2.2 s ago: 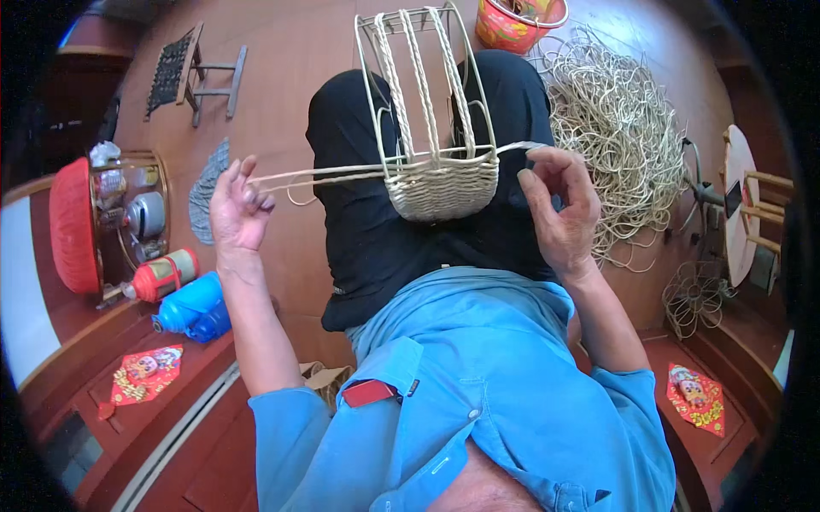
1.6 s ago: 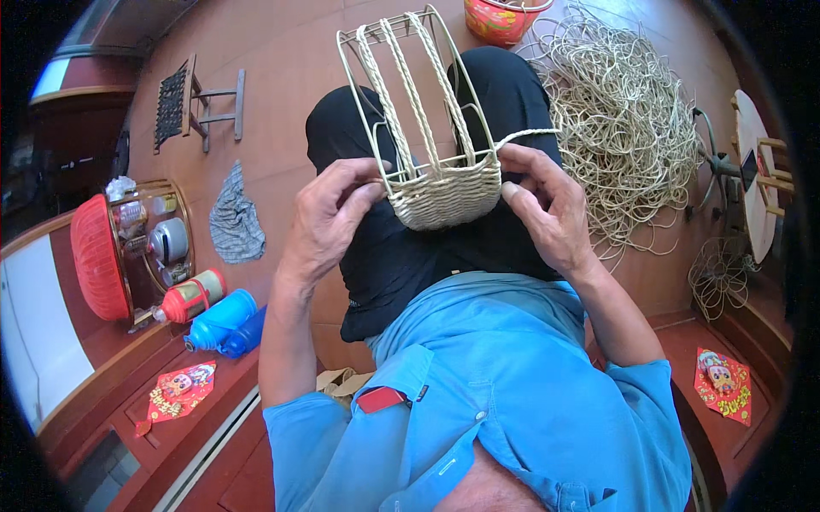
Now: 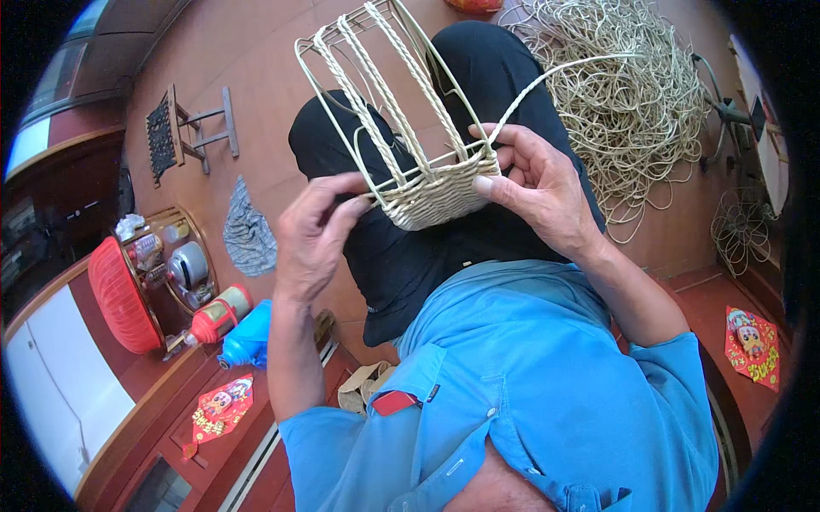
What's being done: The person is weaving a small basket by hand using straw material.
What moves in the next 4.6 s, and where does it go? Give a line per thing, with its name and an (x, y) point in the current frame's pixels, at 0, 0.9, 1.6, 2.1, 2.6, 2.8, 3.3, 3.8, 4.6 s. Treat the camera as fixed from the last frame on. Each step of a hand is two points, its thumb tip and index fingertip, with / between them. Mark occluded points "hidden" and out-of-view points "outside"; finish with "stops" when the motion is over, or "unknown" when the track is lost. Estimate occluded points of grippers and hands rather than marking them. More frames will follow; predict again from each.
small woven straw basket with wire frame: (404, 125) (406, 127) (419, 124) (391, 135) (398, 129) (398, 129) (395, 131) (395, 126) (382, 132)
long straw weaving strand: (545, 77) (498, 114) (296, 234) (369, 213) (377, 201) (379, 225) (382, 203) (364, 198) (353, 198)
left hand: (342, 197)/(345, 179) (339, 201)/(343, 193) (190, 288)/(182, 284) (357, 223)/(353, 223) (349, 214)/(339, 222) (395, 259)/(389, 251) (403, 230)/(397, 188) (378, 214)/(374, 186) (323, 214)/(327, 178)
right hand: (479, 182)/(476, 132) (712, 317)/(713, 314) (585, 192)/(591, 181) (459, 197)/(446, 185) (417, 201)/(420, 196) (430, 190)/(435, 186) (421, 177)/(424, 168) (427, 189)/(419, 184) (422, 213)/(408, 206)

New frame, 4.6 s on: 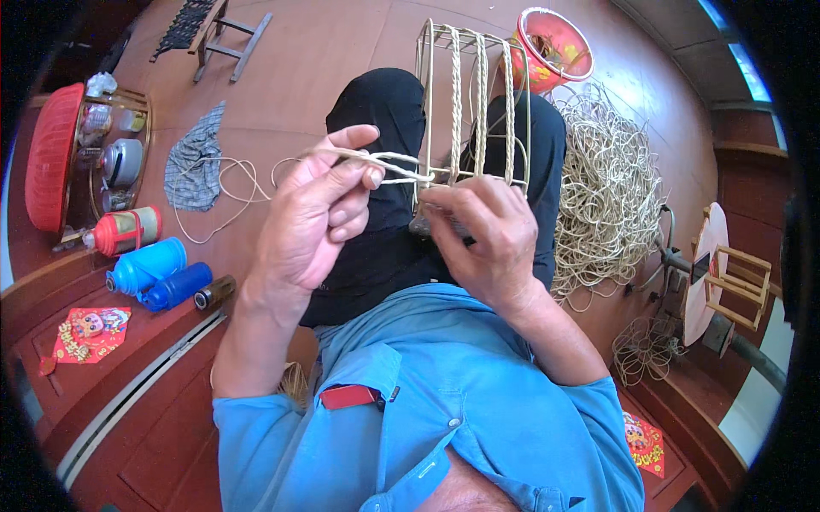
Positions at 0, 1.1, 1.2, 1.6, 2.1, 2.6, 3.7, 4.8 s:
long straw weaving strand: (391, 164) (409, 225) (432, 224) (352, 204) (353, 197) (334, 169) (391, 220) (418, 117)
left hand: (360, 160)/(374, 134) (332, 182)/(339, 157) (397, 199)/(404, 169) (290, 219)/(283, 233) (212, 188)/(215, 182) (215, 183)/(212, 195) (259, 200)/(257, 188) (433, 157)/(432, 151)
right hand: (438, 211)/(436, 198) (456, 178)/(460, 172) (459, 174)/(463, 165) (463, 177)/(473, 174) (458, 177)/(471, 177) (474, 176)/(484, 174) (479, 164)/(486, 166) (454, 128)/(458, 90)

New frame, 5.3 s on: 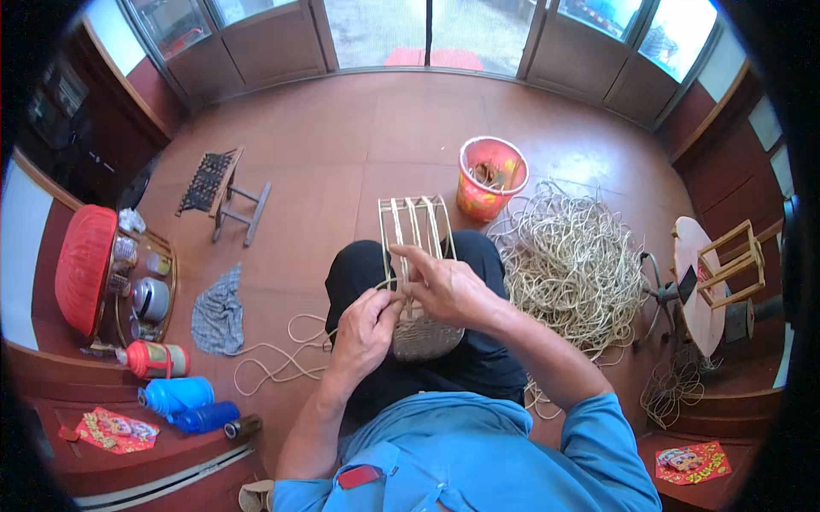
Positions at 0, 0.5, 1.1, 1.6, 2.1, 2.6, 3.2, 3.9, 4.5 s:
long straw weaving strand: (384, 284) (396, 274) (400, 307) (395, 283) (460, 279) (461, 256) (375, 294) (458, 260) (454, 281)
left hand: (397, 304)/(398, 301) (400, 300)/(406, 300) (397, 312)/(394, 307) (391, 317)/(393, 309) (418, 313)/(421, 304) (435, 287)/(424, 290) (437, 309)/(435, 298) (434, 307)/(432, 296) (430, 314)/(425, 308)
right hand: (411, 286)/(400, 246) (418, 290)/(417, 273) (416, 317)/(418, 304) (438, 307)/(452, 301) (503, 275)/(509, 271) (499, 263)/(504, 249) (457, 278)/(441, 220) (473, 285)/(473, 255) (480, 315)/(484, 304)

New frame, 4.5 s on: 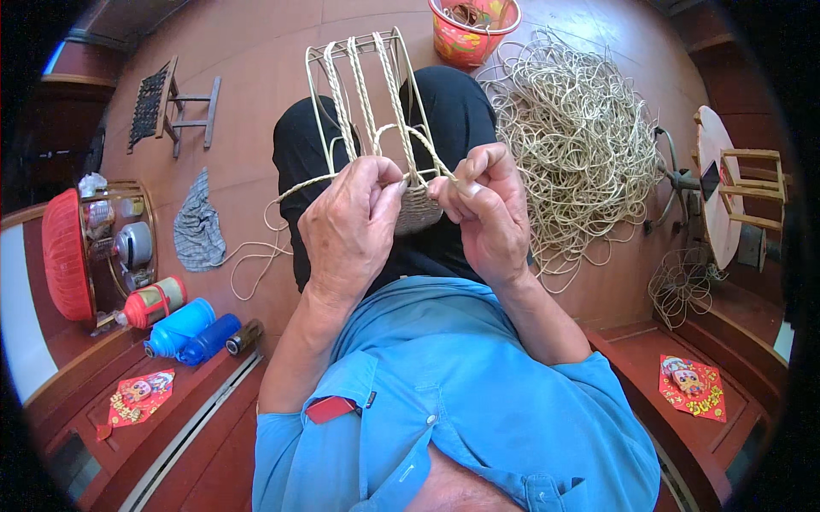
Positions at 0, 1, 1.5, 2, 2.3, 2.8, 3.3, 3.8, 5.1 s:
small woven straw basket with wire frame: (374, 134) (369, 132) (366, 128) (406, 123) (364, 136) (388, 139) (375, 131) (391, 131) (362, 142)
long straw weaving strand: (423, 141) (444, 135) (452, 124) (569, 180) (467, 161) (533, 151) (421, 150) (551, 186) (474, 152)
left hand: (397, 187)/(389, 180) (400, 195)/(402, 181) (428, 178)/(426, 171) (437, 174)/(423, 180) (428, 174)/(416, 179) (438, 173)/(425, 181) (436, 169)/(425, 175) (429, 172)/(417, 181) (330, 167)/(326, 175)
right hand: (463, 185)/(468, 171) (482, 145)/(483, 129) (503, 113)/(505, 99) (668, 173)/(669, 173) (600, 126)/(604, 111) (664, 173)/(662, 176) (455, 155)/(451, 145) (705, 231)/(707, 240) (437, 167)/(425, 161)

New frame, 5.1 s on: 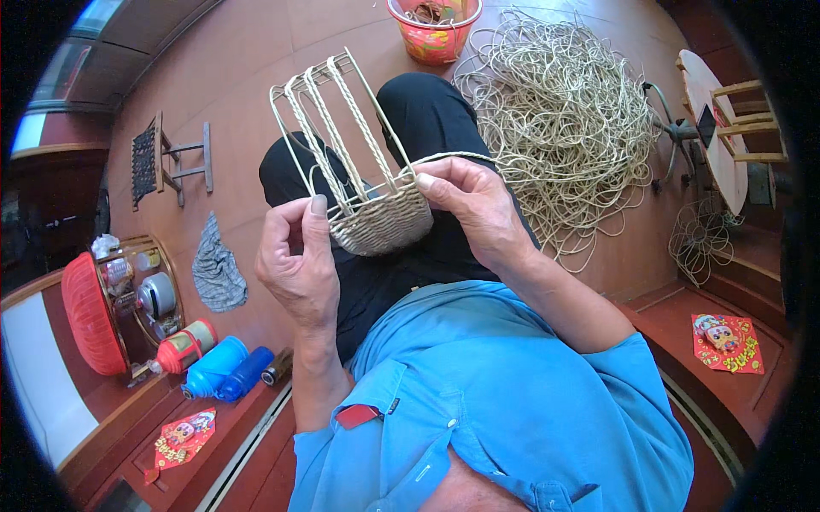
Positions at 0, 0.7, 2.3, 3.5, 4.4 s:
long straw weaving strand: (455, 155) (406, 167) (475, 156) (470, 193) (403, 258)
left hand: (318, 200)/(317, 208) (350, 224)/(352, 207) (408, 199)/(410, 184) (110, 380)/(116, 379) (316, 204)/(322, 193)
right hand: (422, 177)/(411, 173) (424, 175)/(418, 164) (419, 188)/(414, 164) (677, 79)/(677, 85) (445, 169)/(440, 157)

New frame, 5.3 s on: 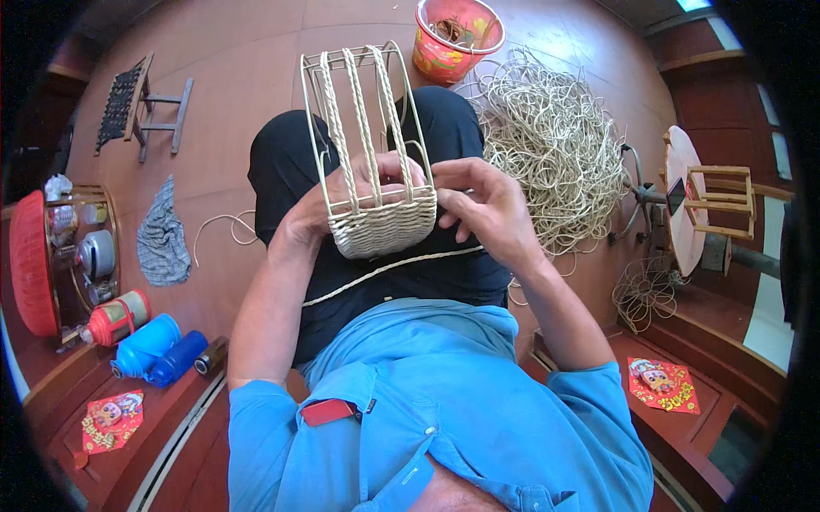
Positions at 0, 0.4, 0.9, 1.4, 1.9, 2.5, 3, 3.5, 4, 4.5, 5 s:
long straw weaving strand: (391, 266) (392, 265) (388, 265) (385, 277) (518, 204) (501, 176) (462, 219) (433, 300) (285, 263) (455, 215) (472, 190)
left hand: (416, 195)/(421, 191) (407, 195)/(414, 192) (410, 189)/(422, 173) (367, 186)/(384, 181) (346, 249)/(376, 224) (125, 223)/(158, 202) (58, 336)/(65, 332) (71, 297)/(78, 292) (437, 296)/(457, 285) (406, 241)/(417, 225) (316, 222)/(323, 212)
right hand: (440, 193)/(433, 176) (440, 194)/(439, 163) (434, 201)/(434, 179) (442, 208)/(441, 202) (617, 200)/(587, 211) (657, 149)/(642, 144) (642, 147)/(634, 144) (670, 215)/(668, 219) (473, 251)/(424, 237) (505, 196)/(487, 182) (596, 162)/(596, 159)

